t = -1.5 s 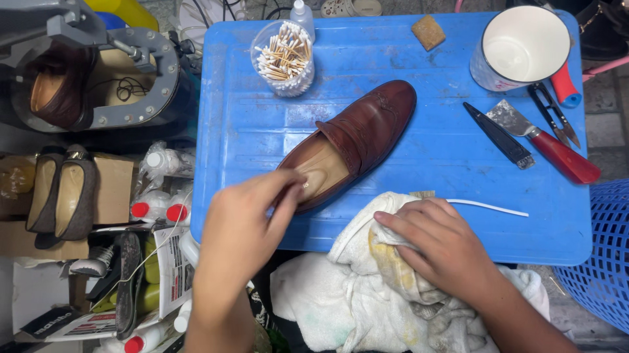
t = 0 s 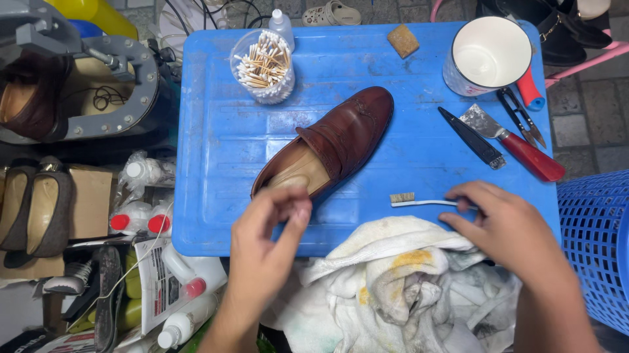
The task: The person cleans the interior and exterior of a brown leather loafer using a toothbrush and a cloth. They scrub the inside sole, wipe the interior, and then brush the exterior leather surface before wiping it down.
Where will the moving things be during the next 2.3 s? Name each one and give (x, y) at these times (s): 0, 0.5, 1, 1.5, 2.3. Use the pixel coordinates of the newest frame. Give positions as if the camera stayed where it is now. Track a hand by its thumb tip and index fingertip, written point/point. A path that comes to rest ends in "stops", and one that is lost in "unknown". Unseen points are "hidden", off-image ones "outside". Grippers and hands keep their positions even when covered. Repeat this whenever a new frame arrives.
brown leather loafer: (329, 147) (334, 150) (356, 216) (346, 170) (328, 164)
white toothbrush: (437, 203) (450, 205) (500, 173) (531, 59) (497, 76)
left hand: (308, 214)/(304, 194) (328, 127)/(342, 120) (396, 190)/(361, 195) (355, 215)/(348, 185) (304, 223)/(251, 162)
right hand: (447, 219)/(455, 206) (448, 218)/(448, 209) (493, 181)/(475, 195) (532, 81)/(536, 74) (508, 87)/(504, 79)

